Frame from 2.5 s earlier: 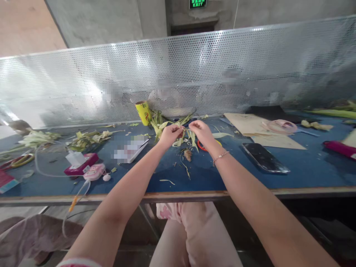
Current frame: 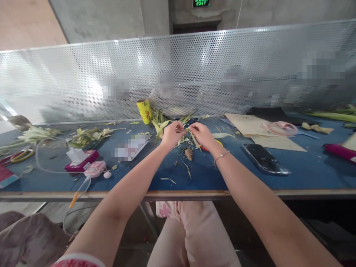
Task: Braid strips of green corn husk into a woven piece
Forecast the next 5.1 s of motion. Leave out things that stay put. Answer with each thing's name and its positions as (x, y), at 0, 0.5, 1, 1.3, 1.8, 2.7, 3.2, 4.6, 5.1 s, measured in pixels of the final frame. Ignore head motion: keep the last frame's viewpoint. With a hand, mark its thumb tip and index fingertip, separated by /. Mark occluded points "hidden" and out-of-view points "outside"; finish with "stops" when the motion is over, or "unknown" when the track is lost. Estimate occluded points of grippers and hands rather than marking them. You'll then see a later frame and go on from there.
left hand: (188, 133)/(183, 130) (189, 135)/(187, 129) (189, 137)/(188, 132) (189, 137)/(189, 131) (189, 137)/(190, 130) (189, 138)/(188, 133) (189, 137)/(186, 132) (190, 140)/(188, 134) (190, 142)/(185, 135)
right hand: (189, 128)/(189, 130) (189, 125)/(191, 129) (187, 130)/(190, 131) (189, 132)/(191, 131) (189, 131)/(194, 130) (191, 127)/(191, 127) (192, 124)/(194, 127) (205, 119)/(196, 125) (197, 128)/(197, 129)

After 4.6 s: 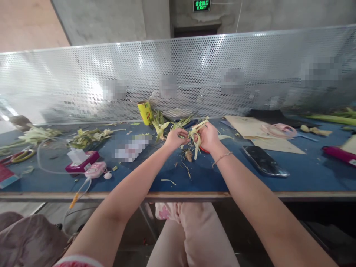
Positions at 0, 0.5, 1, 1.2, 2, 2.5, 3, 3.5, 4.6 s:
braided green corn husk strips: (192, 133) (190, 136) (182, 135) (182, 134) (186, 131) (182, 134) (181, 134) (179, 135) (186, 141)
left hand: (190, 141)/(188, 135) (190, 143)/(185, 136) (178, 128)/(178, 129) (178, 127)/(179, 130) (182, 127)/(185, 131) (179, 129)/(180, 127) (179, 124)/(175, 128) (176, 128)/(173, 126) (192, 138)/(193, 139)
right hand: (205, 120)/(195, 126) (196, 130)/(196, 131) (184, 136)/(187, 137) (186, 133)/(191, 138) (201, 114)/(191, 121) (187, 135)/(182, 133) (184, 140)/(182, 141) (181, 144)/(180, 141) (185, 127)/(187, 136)

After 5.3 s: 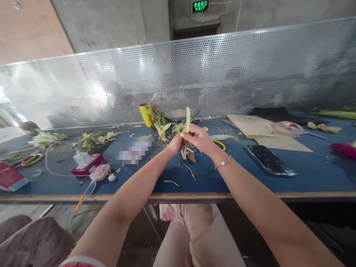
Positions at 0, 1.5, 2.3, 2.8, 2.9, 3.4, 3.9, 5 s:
left hand: (187, 132)/(189, 138) (179, 122)/(183, 131) (194, 135)/(187, 137) (187, 129)/(184, 132) (186, 128)/(183, 131) (182, 127)/(182, 129) (180, 132)/(179, 131) (194, 139)/(193, 142)
right hand: (181, 135)/(183, 138) (185, 131)/(184, 136) (187, 127)/(193, 136) (183, 143)/(179, 139) (182, 141)/(181, 139) (190, 132)/(190, 134) (190, 132)/(187, 135) (197, 129)/(190, 123)

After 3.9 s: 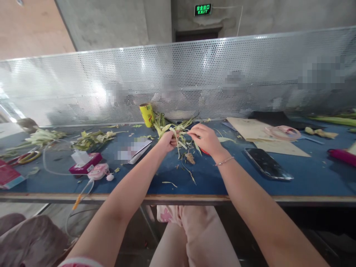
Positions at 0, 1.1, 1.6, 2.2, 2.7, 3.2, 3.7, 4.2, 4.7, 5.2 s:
braided green corn husk strips: (180, 136) (187, 139) (186, 136) (184, 137) (184, 140) (185, 138) (187, 137) (189, 137) stops
left hand: (179, 133)/(178, 132) (193, 140)/(192, 143) (192, 133)/(195, 143) (191, 137)/(192, 146) (187, 136)/(190, 142) (189, 135)/(192, 137) (184, 132)/(192, 135) (188, 129)/(192, 137) (187, 130)/(191, 137) (191, 134)/(192, 139)
right hand: (189, 133)/(187, 136) (197, 131)/(190, 125) (193, 130)/(189, 124) (192, 124)/(188, 130) (205, 115)/(199, 130) (188, 126)/(193, 131) (192, 126)/(196, 130) (189, 126)/(194, 132) (191, 122)/(190, 136) (185, 128)/(190, 136)

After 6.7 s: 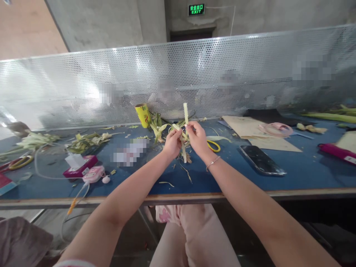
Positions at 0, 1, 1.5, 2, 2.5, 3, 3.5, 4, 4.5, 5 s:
left hand: (183, 128)/(181, 133) (165, 127)/(166, 131) (179, 129)/(179, 133) (176, 131)/(174, 134) (176, 127)/(173, 132) (183, 125)/(186, 134) (188, 129)/(186, 134) (185, 129)/(181, 135) (181, 129)/(178, 135) (175, 125)/(172, 131)
right hand: (186, 125)/(186, 127) (181, 128)/(181, 131) (186, 124)/(186, 126) (182, 127)/(182, 129) (192, 119)/(190, 123) (191, 122)/(188, 124) (185, 127)/(186, 128) (182, 128)/(185, 139) (181, 129)/(185, 137) (184, 126)/(185, 136)

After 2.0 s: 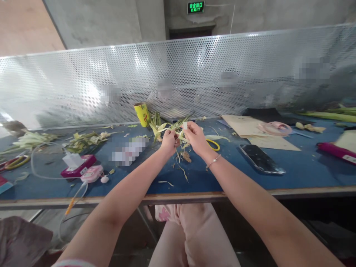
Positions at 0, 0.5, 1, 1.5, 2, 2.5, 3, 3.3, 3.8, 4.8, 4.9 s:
braided green corn husk strips: (180, 135) (182, 134) (186, 135) (184, 138) (184, 137) (183, 137) (180, 134) (180, 134) (185, 132) stops
left hand: (175, 130)/(173, 133) (176, 126)/(173, 132) (183, 124)/(186, 133) (188, 128)/(186, 134) (185, 129)/(181, 134) (181, 129)/(178, 134) (174, 124)/(172, 130) (176, 123)/(173, 131) (181, 126)/(180, 131) (178, 124)/(178, 128) (180, 125)/(180, 128)
right hand: (182, 126)/(182, 128) (192, 118)/(190, 122) (190, 121)/(188, 123) (185, 126)/(186, 127) (182, 127)/(185, 138) (181, 129)/(185, 136) (184, 125)/(185, 135) (179, 130)/(186, 137) (190, 122)/(190, 131) (193, 120)/(190, 127) unknown

